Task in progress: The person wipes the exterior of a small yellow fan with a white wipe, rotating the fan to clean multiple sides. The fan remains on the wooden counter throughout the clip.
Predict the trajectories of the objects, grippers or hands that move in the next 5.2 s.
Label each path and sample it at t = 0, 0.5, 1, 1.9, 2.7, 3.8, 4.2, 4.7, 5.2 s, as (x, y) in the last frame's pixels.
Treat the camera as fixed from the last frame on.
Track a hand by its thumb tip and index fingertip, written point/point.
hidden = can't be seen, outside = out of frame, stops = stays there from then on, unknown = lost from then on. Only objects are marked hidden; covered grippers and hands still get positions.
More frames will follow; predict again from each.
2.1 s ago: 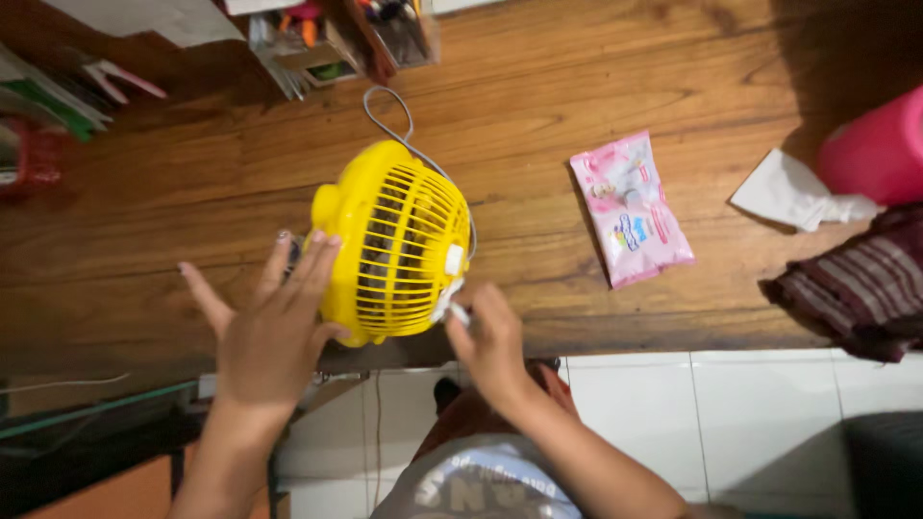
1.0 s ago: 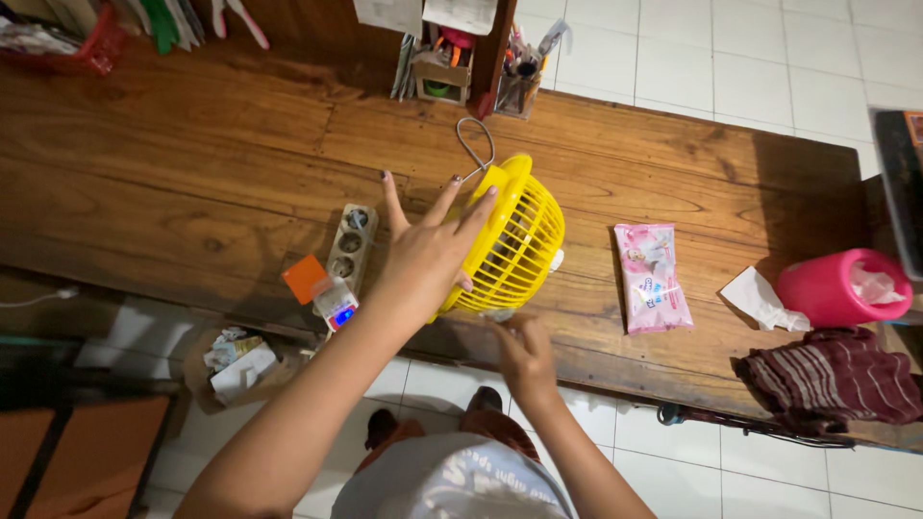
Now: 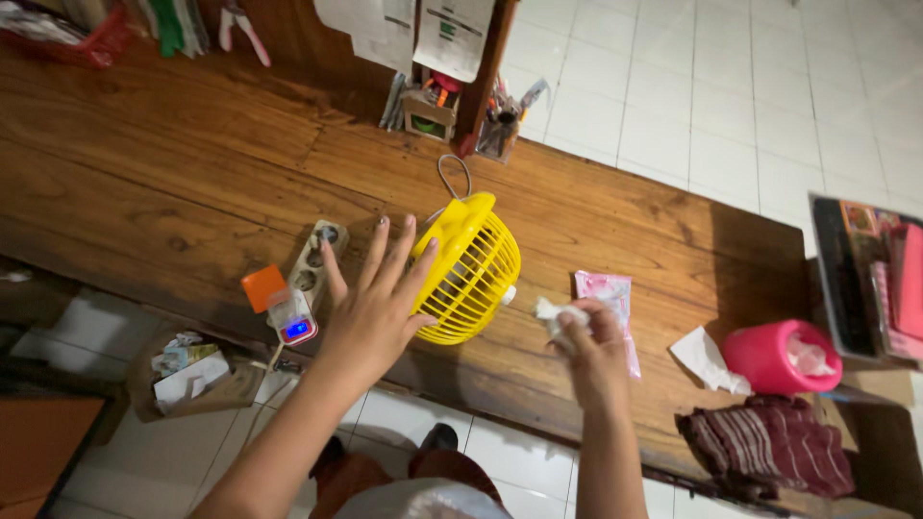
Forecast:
crumpled white wipe: (557, 317) (497, 269) (494, 246) (500, 240) (487, 234) (488, 235) (442, 295) (433, 315) (427, 317)
left hand: (433, 326)/(432, 244) (421, 313)/(408, 275) (445, 301)/(449, 261) (448, 296)/(454, 257) (427, 292)/(431, 263) (422, 279)/(430, 260) (409, 276)/(424, 259) (428, 284)/(435, 266) (430, 300)/(434, 266)
right hand: (566, 311)/(570, 304) (509, 273)/(503, 260) (489, 259)/(497, 239) (496, 245)/(506, 233) (475, 244)/(488, 236) (480, 248)/(488, 237) (442, 311)/(448, 295) (435, 332)/(434, 315) (429, 330)/(430, 318)

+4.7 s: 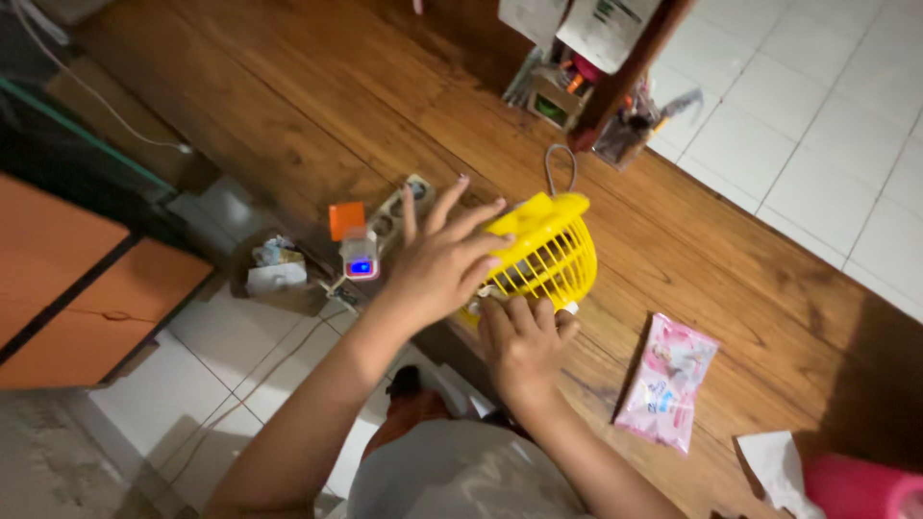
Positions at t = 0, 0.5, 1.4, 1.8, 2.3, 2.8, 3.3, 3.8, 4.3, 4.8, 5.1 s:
small yellow fan: (537, 259) (522, 259) (520, 275) (524, 263) (540, 264) (558, 269) (553, 283) (538, 295) (507, 284) (502, 287) (501, 271)
crumpled white wipe: (487, 296) (480, 295) (483, 354) (491, 363) (486, 324) (485, 338) (483, 354) (624, 327) (533, 231) (519, 227) (506, 261)
left hand: (491, 263)/(504, 247) (489, 280)/(503, 246) (489, 279)/(503, 249) (508, 271)/(519, 234) (471, 262)/(529, 221) (483, 295)/(553, 219) (475, 310)/(539, 230) (477, 323)/(462, 274) (473, 307)/(460, 288) (467, 306)/(456, 285) (466, 297)/(454, 277)
right hand: (484, 312)/(488, 296) (478, 308)/(483, 297) (485, 358)/(484, 343) (503, 368)/(506, 357) (503, 316)/(510, 307) (474, 312)/(479, 300) (486, 363)/(488, 350) (638, 346)/(640, 307) (544, 236)/(533, 223) (524, 236)/(517, 222) (522, 262)/(504, 245)

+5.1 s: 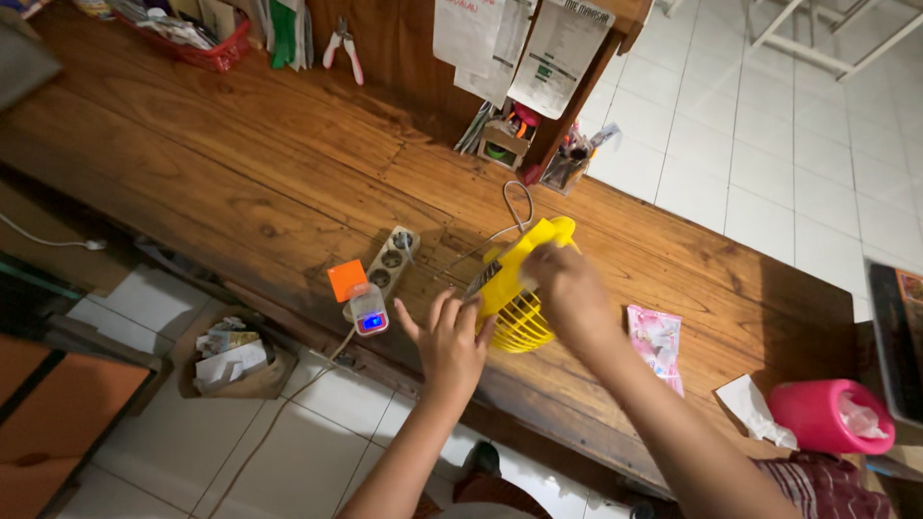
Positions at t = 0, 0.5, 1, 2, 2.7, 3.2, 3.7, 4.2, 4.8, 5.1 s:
small yellow fan: (519, 288) (533, 283) (531, 281) (496, 315) (531, 318) (532, 319) (526, 310) (537, 298) (523, 296) (531, 287)
crumpled white wipe: (529, 277) (528, 256) (516, 281) (540, 243) (561, 245) (581, 214) (585, 221) (565, 238) (601, 214) (584, 212)
left hand: (491, 318)/(478, 302) (490, 320)/(478, 305) (488, 329)/(478, 308) (482, 330)/(467, 311) (534, 251)/(513, 218) (526, 252)/(516, 219) (530, 243)/(521, 210) (526, 240)/(519, 209) (523, 238)/(510, 216) (538, 233)/(517, 212)
right hand: (543, 275)/(525, 264) (515, 308)/(508, 275) (523, 304)/(508, 279) (539, 279)/(532, 235) (587, 273)/(568, 256) (608, 230)/(578, 227) (608, 234)/(585, 218) (573, 277)/(561, 255) (610, 224)/(591, 206) (603, 240)/(571, 232)

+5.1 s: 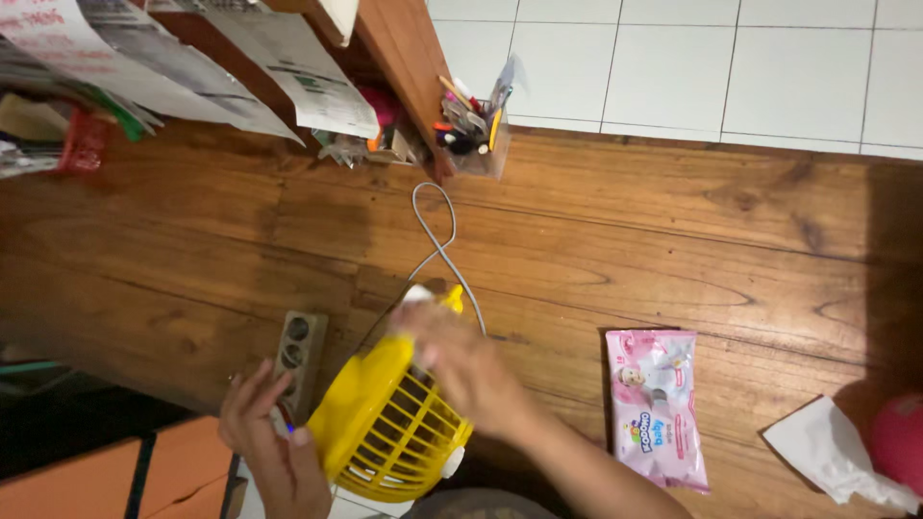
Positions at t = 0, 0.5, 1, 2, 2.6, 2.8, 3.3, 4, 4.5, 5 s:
small yellow fan: (392, 407) (400, 401) (406, 406) (381, 432) (429, 405) stops
crumpled white wipe: (412, 306) (444, 301) (433, 291) outside outside outside hidden hidden hidden hidden
pink baby wipes pack: (656, 408) (656, 408) (656, 408) (656, 408) (656, 408) (656, 408) (656, 408) (656, 408) (656, 408) (686, 371)
left hand: (299, 420)/(284, 378) (288, 419)/(280, 376) (295, 413)/(277, 379) (190, 491)/(204, 429) outside outside outside outside outside outside
right hand: (432, 358)/(407, 336) (448, 282)/(412, 301) (430, 273)/(414, 295) (343, 498)/(320, 476) outside outside/(383, 501) (289, 473)/(297, 456) (625, 492)/(626, 456) (722, 332)/(723, 331) (687, 362)/(688, 345)

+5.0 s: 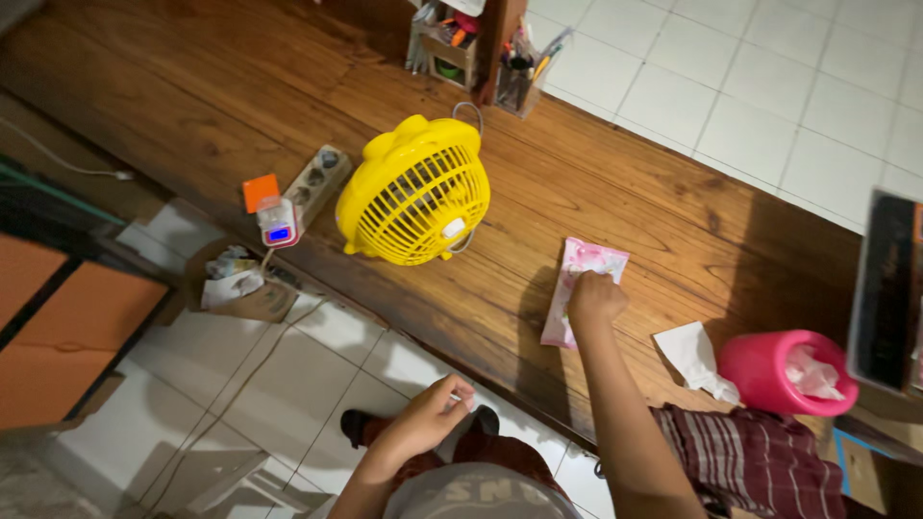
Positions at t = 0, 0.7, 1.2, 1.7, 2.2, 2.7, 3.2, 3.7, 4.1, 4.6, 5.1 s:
small yellow fan: (415, 192) (415, 192) (415, 192) (415, 192) (415, 192) (415, 192) (415, 192) (420, 227) (429, 214) (446, 207) (440, 219)
fresh white wipe: hidden hidden (613, 327) (736, 375) (617, 371) (526, 403) (505, 369) (525, 192) (382, 170) (390, 198) (422, 165)
pink baby wipes pack: (583, 294) (559, 314) (574, 333) (603, 326) (599, 315) stops
left hand: (473, 400)/(469, 396) (493, 364)/(494, 339) (560, 357)/(571, 312) (639, 332)/(627, 265) (597, 357)/(589, 371) (527, 374)/(528, 375) (491, 360)/(476, 355) (334, 232)/(310, 208) (378, 233)/(341, 184) (398, 245)/(354, 173) (392, 244)/(356, 169)
right hand: (583, 298)/(588, 288) (561, 302)/(578, 305) (660, 341)/(669, 331) (795, 339)/(786, 341) (663, 342)/(671, 322) (549, 392)/(539, 381) (544, 368)/(528, 352) (511, 220)/(520, 183) (374, 195)/(393, 149) (375, 231)/(401, 184) (437, 186)/(421, 143)

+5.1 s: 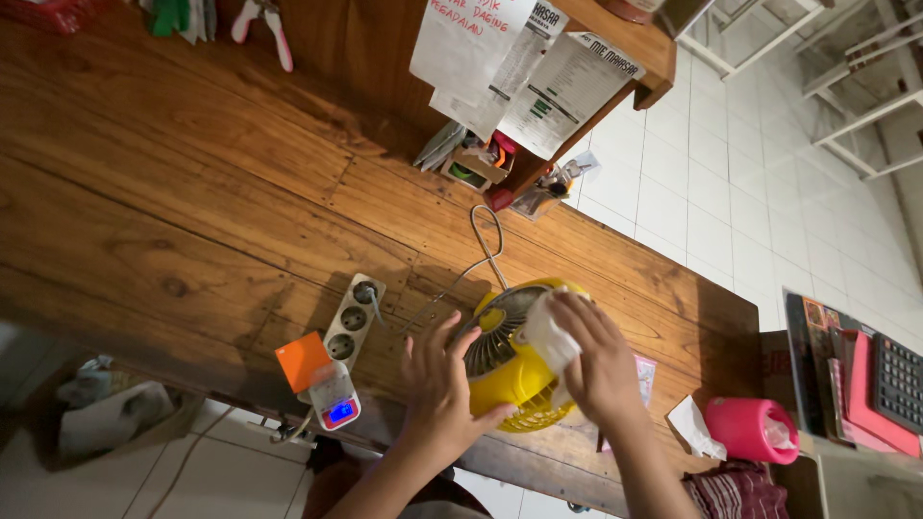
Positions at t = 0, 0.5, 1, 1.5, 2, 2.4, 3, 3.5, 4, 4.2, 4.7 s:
small yellow fan: (524, 356) (517, 343) (519, 339) (522, 340) (523, 340) (537, 346) (545, 365) (587, 375) (596, 373) (606, 360) (575, 351)
fresh white wipe: (552, 330) (553, 331) (551, 333) (570, 334) (557, 336) (549, 355) (582, 287) (573, 308) (621, 320) (668, 333) (607, 316)
left hand: (514, 410)/(471, 330) (520, 403)/(476, 325) (519, 400)/(473, 319) (515, 398)/(465, 315) (510, 396)/(460, 310) (505, 400)/(459, 312) (496, 393)/(463, 320) (538, 380)/(513, 318) (548, 379)/(514, 307) (542, 368)/(527, 303) (528, 349)/(504, 279)
right hand: (576, 357)/(548, 305) (561, 340)/(544, 310) (564, 346)/(543, 309) (586, 362)/(570, 315) (564, 367)/(556, 329) (548, 382)/(542, 357) (596, 307)/(575, 282) (590, 319)/(568, 295) (654, 314)/(622, 305) (684, 335)/(679, 323) (588, 376)/(604, 335)

